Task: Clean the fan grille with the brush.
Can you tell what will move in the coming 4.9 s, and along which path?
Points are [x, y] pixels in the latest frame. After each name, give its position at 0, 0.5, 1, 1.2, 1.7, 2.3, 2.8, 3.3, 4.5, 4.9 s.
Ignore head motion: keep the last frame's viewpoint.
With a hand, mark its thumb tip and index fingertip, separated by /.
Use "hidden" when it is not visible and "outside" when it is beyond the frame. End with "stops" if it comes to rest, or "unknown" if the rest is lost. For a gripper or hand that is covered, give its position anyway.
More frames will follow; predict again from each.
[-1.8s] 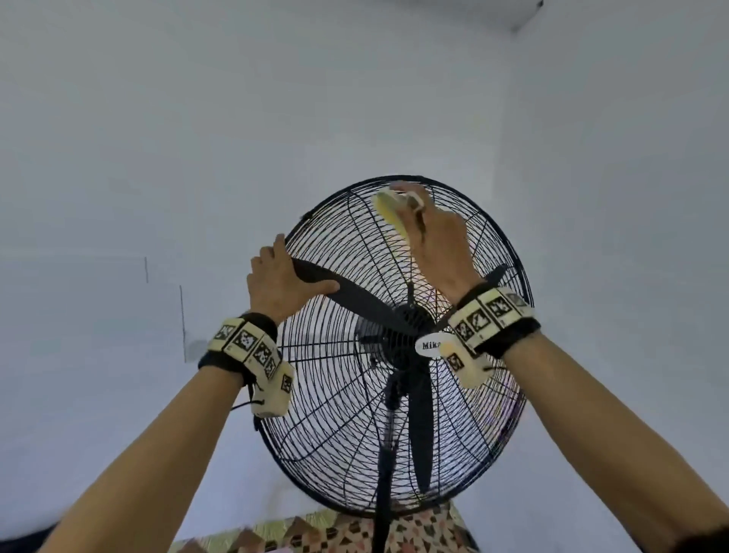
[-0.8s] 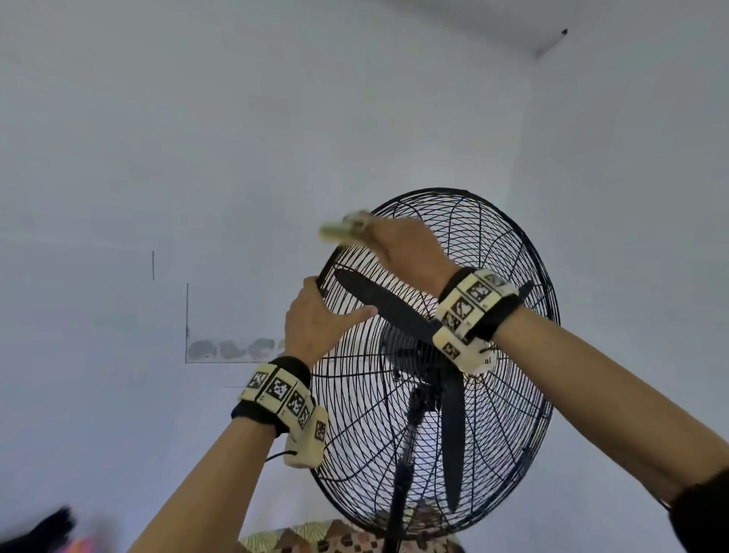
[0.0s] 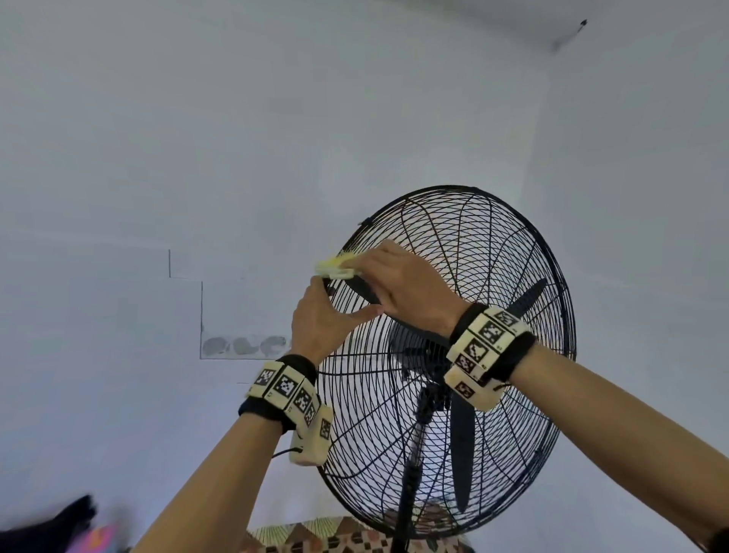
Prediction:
yellow-bristled scrub brush: [338, 267] [343, 263] [342, 265] [413, 189] [422, 202] [409, 220] [424, 235] [395, 269] [459, 262] [469, 262]
left hand: [382, 304]/[331, 276] [382, 304]/[331, 277] [381, 303]/[332, 279] [383, 306]/[333, 281] [384, 306]/[333, 281] [384, 305]/[331, 280] [376, 240]/[351, 239] [365, 244]/[349, 241] [379, 262]/[333, 261] [383, 260]/[333, 261]
right hand: [369, 273]/[352, 260] [373, 274]/[355, 257] [374, 275]/[354, 255] [431, 207]/[421, 183] [437, 213]/[437, 196] [425, 234]/[424, 221] [435, 247]/[430, 229] [417, 280]/[413, 262] [471, 276]/[471, 266] [477, 280]/[480, 256]

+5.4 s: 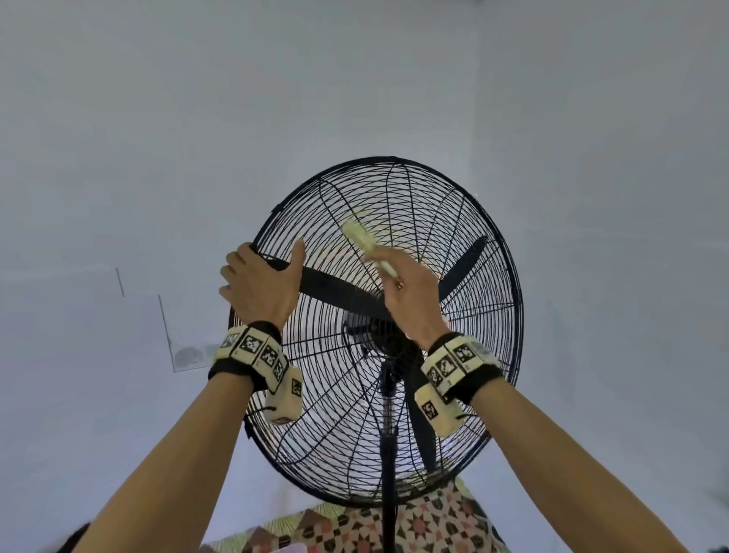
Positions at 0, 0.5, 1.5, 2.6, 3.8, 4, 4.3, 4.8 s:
yellow-bristled scrub brush: [366, 243] [371, 281] [376, 289] [389, 324] [397, 324] [343, 268] [240, 235] [243, 241]
left hand: [302, 242]/[251, 253] [311, 251]/[245, 256] [309, 252]/[244, 261] [309, 253]/[242, 261] [303, 263]/[242, 261] [295, 292]/[242, 288] [287, 309]/[242, 299] [286, 309]/[237, 299]
right hand: [380, 273]/[366, 257] [380, 316]/[365, 311] [400, 311]/[391, 308] [411, 352]/[403, 354] [414, 335]/[410, 322] [357, 261]/[356, 244] [241, 216]/[233, 198] [228, 218]/[221, 208]

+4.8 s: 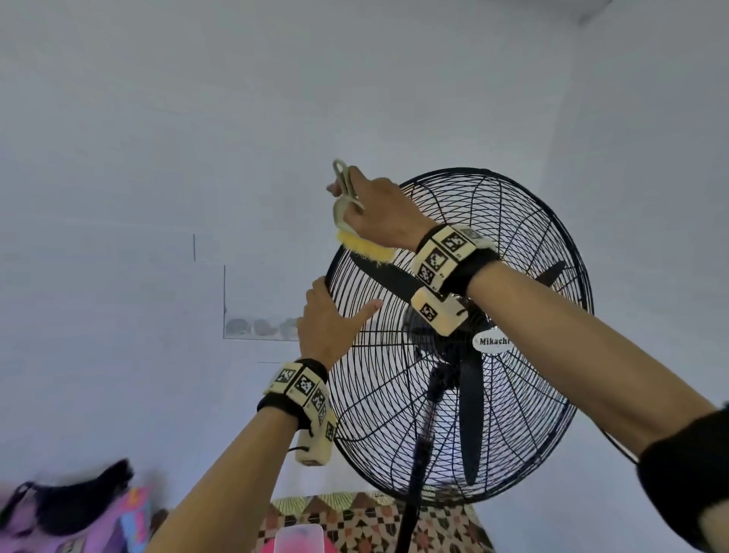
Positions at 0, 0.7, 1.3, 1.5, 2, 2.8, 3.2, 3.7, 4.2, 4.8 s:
yellow-bristled scrub brush: [355, 228] [362, 230] [381, 247] [404, 259] [410, 258] [436, 288] [438, 299] [470, 318] [489, 327] [479, 318]
left hand: [379, 297]/[327, 280] [381, 299]/[327, 281] [381, 300]/[329, 282] [381, 300]/[329, 281] [393, 287]/[333, 261] [391, 289]/[326, 256] [387, 288]/[321, 258] [392, 301]/[318, 264] stops
right hand: [349, 205]/[342, 195] [346, 201]/[339, 193] [392, 248]/[391, 237] [402, 243]/[401, 234] [422, 262]/[421, 250] [446, 292]/[439, 277] [449, 298]/[440, 283] [467, 310]/[465, 300] [480, 307]/[479, 300] [481, 318]/[480, 311]

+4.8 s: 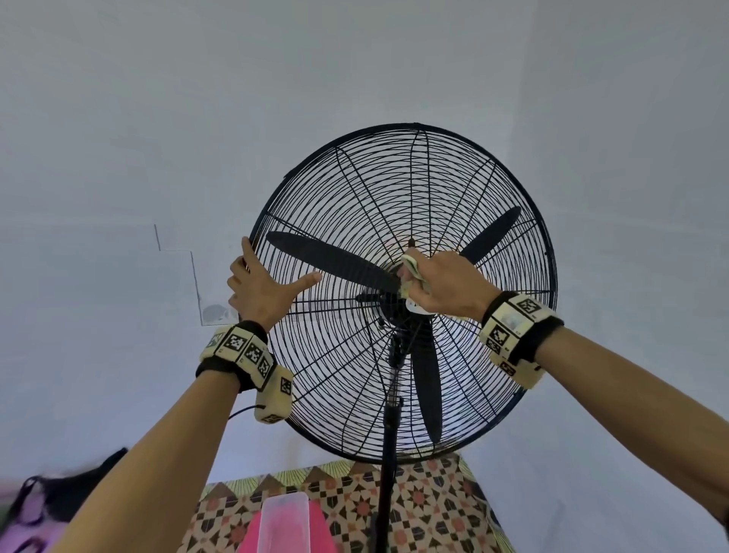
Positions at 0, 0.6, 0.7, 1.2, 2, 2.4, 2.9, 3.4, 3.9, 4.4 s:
yellow-bristled scrub brush: [409, 279] [394, 278] [395, 276] [272, 211] [216, 262] [238, 281] [258, 221] [279, 236] [278, 294] [282, 307]
black pedestal fan with wire grille: [404, 293] [401, 293] [400, 293] [389, 293] [379, 292] [382, 291] [385, 291] [386, 290] [389, 290] [394, 291]
left hand: [318, 272]/[243, 242] [316, 279]/[242, 244] [313, 282]/[242, 247] [294, 314]/[258, 295] [288, 328]/[264, 307] [285, 330]/[266, 310] [288, 328]/[262, 307] [273, 310]/[268, 303] [261, 231]/[270, 231] [259, 235]/[266, 235]
right hand: [410, 279]/[409, 272] [394, 284]/[395, 274] [397, 288]/[397, 280] [280, 220]/[270, 196] [236, 272]/[217, 260] [266, 297]/[235, 286] [277, 248]/[259, 228] [302, 258]/[291, 241] [308, 306]/[289, 293] [315, 312]/[298, 298]

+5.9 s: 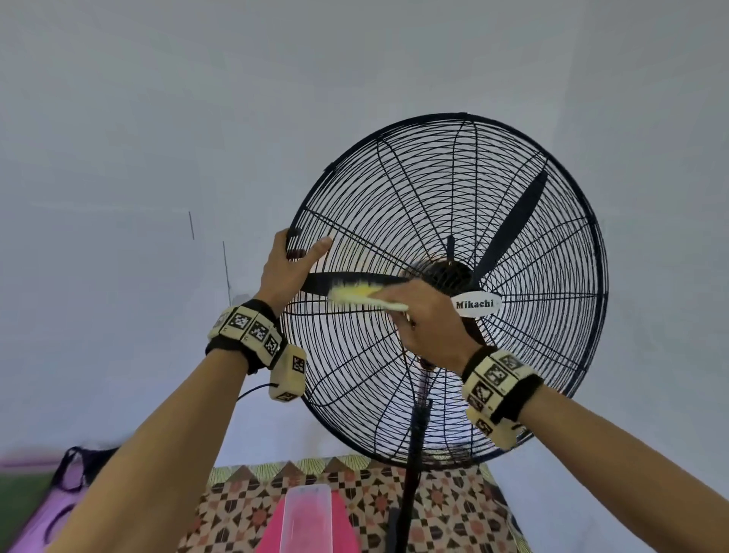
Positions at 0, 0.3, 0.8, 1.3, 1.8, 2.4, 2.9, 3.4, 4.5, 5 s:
yellow-bristled scrub brush: [361, 296] [388, 262] [375, 301] [389, 294] [423, 278] [425, 288] [441, 278] [423, 307] [470, 297] [475, 314]
black pedestal fan with wire grille: [445, 290] [447, 289] [446, 289] [448, 291] [446, 290] [445, 290] [446, 291] [441, 288] [443, 286] [413, 287]
left hand: [327, 237]/[301, 231] [327, 239]/[302, 231] [325, 239]/[299, 231] [326, 240]/[300, 232] [327, 240]/[301, 231] [328, 240]/[301, 232] [329, 241]/[301, 232] [328, 242]/[300, 233] [330, 244]/[301, 235] [335, 268]/[306, 241]
right hand: [391, 310]/[378, 294] [413, 283]/[404, 265] [404, 314]/[391, 300] [420, 303]/[410, 287] [447, 293]/[441, 277] [456, 298]/[447, 281] [463, 308]/[454, 285] [448, 350]/[430, 315] [485, 321]/[494, 287] [508, 315]/[508, 306]

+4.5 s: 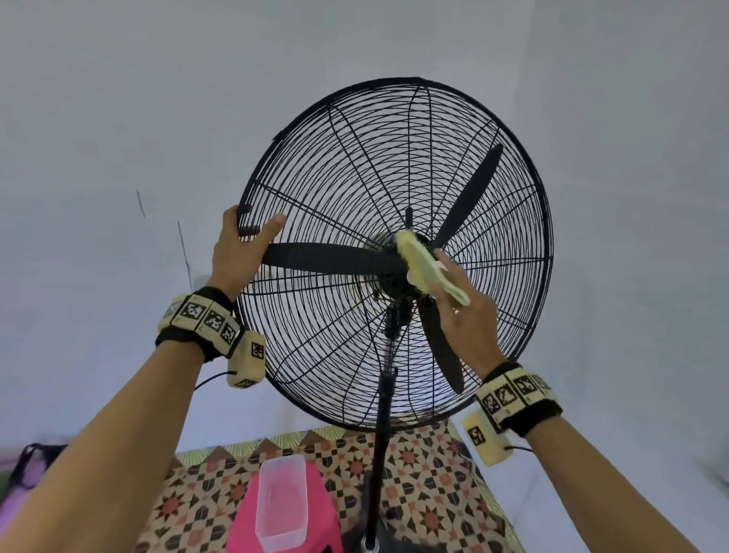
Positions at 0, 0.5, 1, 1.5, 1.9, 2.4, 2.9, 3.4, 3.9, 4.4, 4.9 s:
yellow-bristled scrub brush: [421, 263] [427, 279] [400, 281] [402, 271] [370, 282] [357, 283] [321, 287] [329, 292] [298, 293] [218, 292] [187, 305]
black pedestal fan with wire grille: [398, 254] [365, 255] [351, 256] [359, 256] [351, 255] [348, 253] [344, 250] [337, 250] [321, 251] [325, 250] [311, 248]
left hand: [281, 215]/[252, 207] [286, 239]/[256, 213] [277, 237]/[255, 213] [273, 239]/[254, 216] [274, 241]/[254, 217] [273, 239]/[254, 214] [265, 242]/[255, 213] [261, 242]/[254, 208] [257, 239]/[254, 204] [269, 246]/[278, 224] [267, 254]/[277, 244]
right hand: [436, 286]/[443, 252] [456, 279]/[457, 270] [427, 285]/[430, 274] [431, 270]/[426, 269] [397, 283]/[391, 283] [383, 279]/[382, 280] [344, 289]/[344, 292] [358, 287]/[361, 287] [324, 296]/[329, 288] [219, 297]/[240, 295] [174, 317]/[196, 317]

